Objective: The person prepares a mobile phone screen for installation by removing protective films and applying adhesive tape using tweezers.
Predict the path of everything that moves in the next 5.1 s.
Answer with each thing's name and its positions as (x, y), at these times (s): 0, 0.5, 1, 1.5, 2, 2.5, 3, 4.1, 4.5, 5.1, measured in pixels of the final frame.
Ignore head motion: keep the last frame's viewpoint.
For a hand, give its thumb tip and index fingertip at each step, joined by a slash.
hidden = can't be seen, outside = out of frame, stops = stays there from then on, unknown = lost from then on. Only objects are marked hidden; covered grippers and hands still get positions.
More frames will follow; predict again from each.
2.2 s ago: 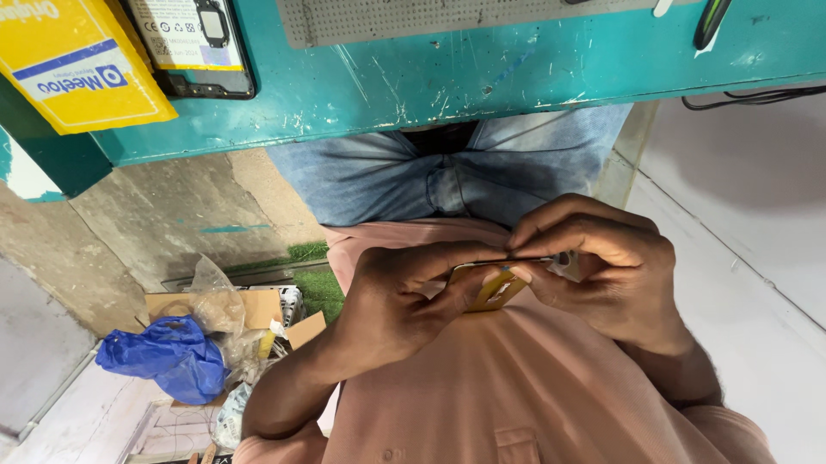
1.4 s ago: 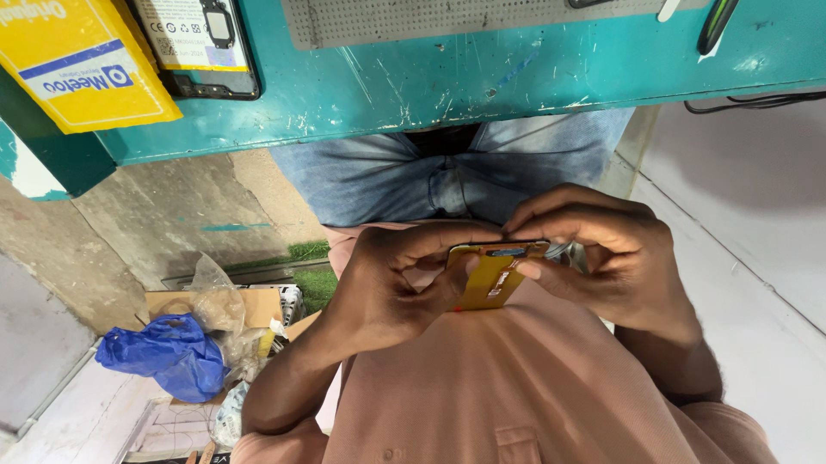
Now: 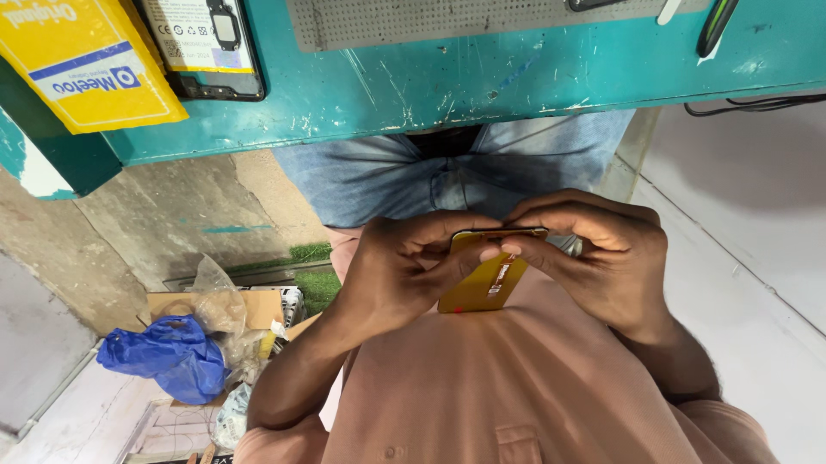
left hand: (486, 252)/(497, 222) (484, 255)/(495, 233) (487, 260)/(499, 236) (489, 261)/(500, 237) (492, 266)/(505, 240) (484, 276)/(502, 241) (486, 278)/(499, 244) (497, 288)/(498, 253) (482, 277)/(495, 241) (477, 269)/(494, 234)
right hand: (508, 242)/(518, 220) (523, 246)/(520, 224) (514, 245)/(519, 235) (512, 252)/(519, 236) (515, 257)/(523, 238) (519, 260)/(526, 236) (525, 273)/(523, 243) (513, 270)/(521, 244) (522, 268)/(523, 236) (516, 265)/(504, 242)

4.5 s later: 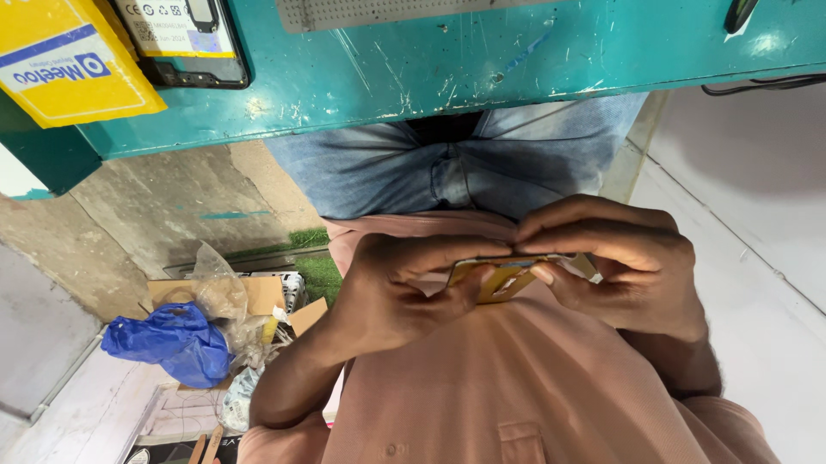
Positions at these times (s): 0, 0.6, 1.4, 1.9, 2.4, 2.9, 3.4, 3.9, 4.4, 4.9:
yellow-backed phone screen: (501, 278) (486, 280) (477, 269) (456, 196) (399, 90) (323, 6) outside outside outside outside
yellow padded Meetoo envelope: (59, 52) (59, 52) (59, 52) (59, 52) (59, 52) (59, 52) (59, 52) outside outside outside
left hand: (484, 278)/(498, 241) (478, 268)/(497, 232) (462, 246)/(479, 217) (420, 137)/(437, 96) (343, 74)/(342, 4) (411, 118)/outside (200, 164)/outside (114, 160)/outside (383, 67)/outside (387, 54)/outside
right hand: (526, 267)/(528, 234) (520, 265)/(507, 242) (527, 254)/(519, 213) (520, 201)/(516, 168) (474, 100)/(464, 72) (412, 62)/(404, 31) (229, 43)/outside (103, 34)/(150, 21) (411, 27)/(418, 20) outside

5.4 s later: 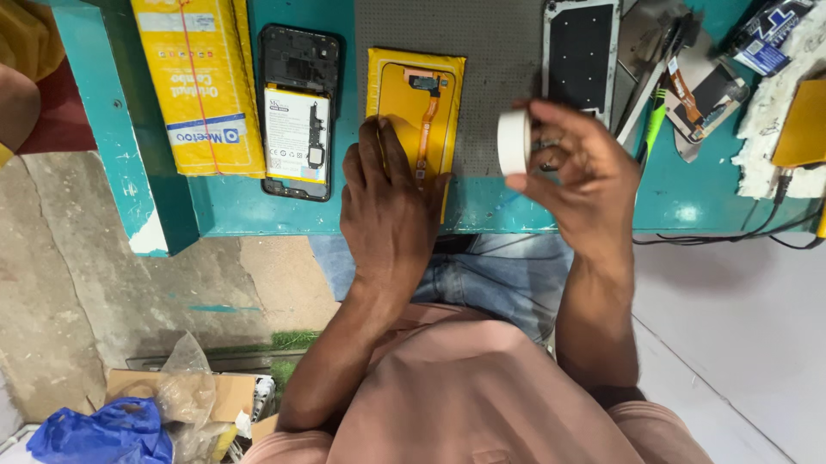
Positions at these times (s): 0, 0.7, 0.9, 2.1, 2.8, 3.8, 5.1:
white tape roll: (515, 142) (502, 215) (495, 217) (510, 212) (503, 242) (498, 222) (506, 222)
left hand: (446, 180)/(380, 120) (491, 234)/(492, 177) (483, 216)/(482, 179) (470, 214)/(469, 197) (476, 231)/(501, 207) (484, 222)/(491, 201) (495, 219)/(502, 219)
right hand: (503, 175)/(533, 107) (506, 250)/(519, 218) (504, 257)/(514, 223) (510, 247)/(519, 221) (507, 267)/(512, 240) (520, 250)/(514, 233) (550, 223)/(529, 235)

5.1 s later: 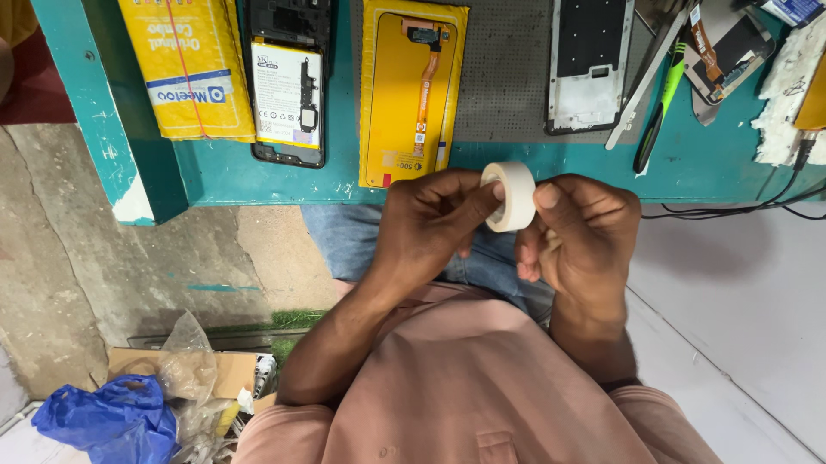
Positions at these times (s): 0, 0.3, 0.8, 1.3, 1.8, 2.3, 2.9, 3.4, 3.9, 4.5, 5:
white tape roll: (507, 196) (509, 201) (515, 201) (508, 206) (504, 202) (503, 203) (504, 202) (499, 202) (498, 202) (463, 234) (470, 246)
left hand: (496, 191)/(503, 192) (493, 201)/(499, 231) (503, 257)/(500, 166) (505, 243)/(500, 182) (503, 239)/(499, 184) (502, 248)/(506, 177) (500, 231)/(503, 183) (496, 228)/(499, 185) (496, 238)/(500, 179) (463, 206)/(471, 195) (469, 220)/(473, 211)
right hand: (554, 195)/(532, 208) (521, 232)/(520, 206) (529, 225)/(528, 208) (522, 231)/(485, 219) (511, 236)/(480, 224) (515, 232)/(483, 209) (510, 231)/(479, 226) (504, 234)/(475, 225) (505, 229)/(478, 215) (482, 261)/(477, 232) (479, 267)/(447, 272)

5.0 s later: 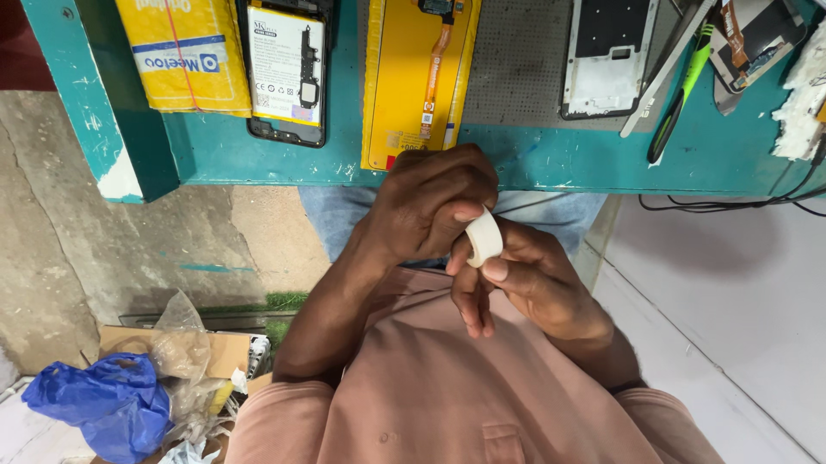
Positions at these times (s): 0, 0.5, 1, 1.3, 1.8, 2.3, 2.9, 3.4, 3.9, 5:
white tape roll: (483, 237) (479, 237) (474, 236) (475, 235) (477, 239) (473, 236) (473, 239) (472, 233) (464, 234) (469, 195)
left hand: (486, 210)/(486, 200) (478, 211)/(486, 199) (471, 206)/(482, 200) (472, 201)/(481, 197) (479, 209)/(482, 204) (478, 203)/(478, 204) (483, 200)/(474, 204) (472, 191)/(472, 199) (465, 198)/(469, 198) (455, 119)/(473, 172)
right hand: (492, 260)/(456, 264) (489, 258)/(459, 266) (485, 256)/(454, 270) (478, 257)/(455, 266) (493, 259)/(456, 270) (485, 255)/(451, 262) (491, 256)/(446, 263) (486, 252)/(446, 258) (473, 247)/(442, 256) (499, 211)/(502, 204)

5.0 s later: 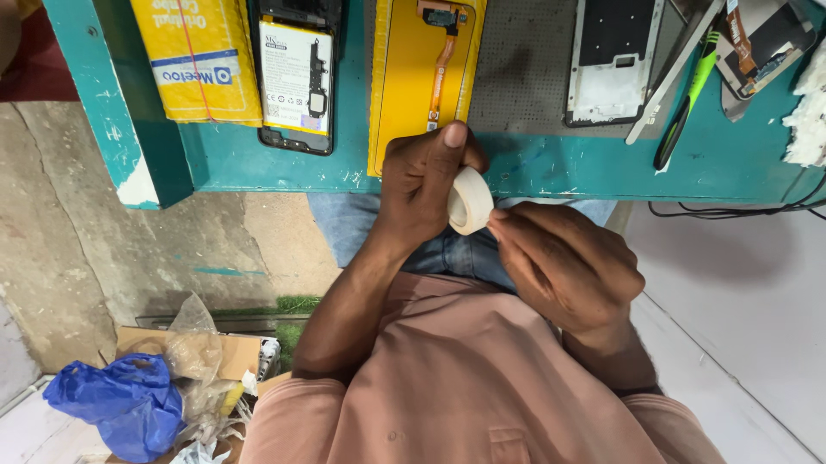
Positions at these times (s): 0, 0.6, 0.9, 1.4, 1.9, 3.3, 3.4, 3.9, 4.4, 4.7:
white tape roll: (470, 201) (503, 172) (497, 173) (497, 154) (467, 154) (504, 175) (501, 178) (498, 183) (513, 184) (497, 195)
left hand: (455, 128)/(474, 178) (488, 95)/(509, 156) (475, 98)/(498, 150) (460, 80)/(489, 130) (426, 75)/(471, 136) (473, 123)/(487, 144) (473, 126)/(487, 144) (472, 144)/(483, 150) (511, 159)/(495, 157) (522, 236)/(500, 177)
right hand: (498, 216)/(500, 209) (516, 194)/(531, 185) (505, 203)/(516, 195) (487, 226)/(501, 215) (505, 200)/(515, 189) (522, 199)/(538, 187) (522, 199)/(540, 185) (521, 199)/(532, 193) (524, 228)/(531, 222) (563, 206)/(553, 205)

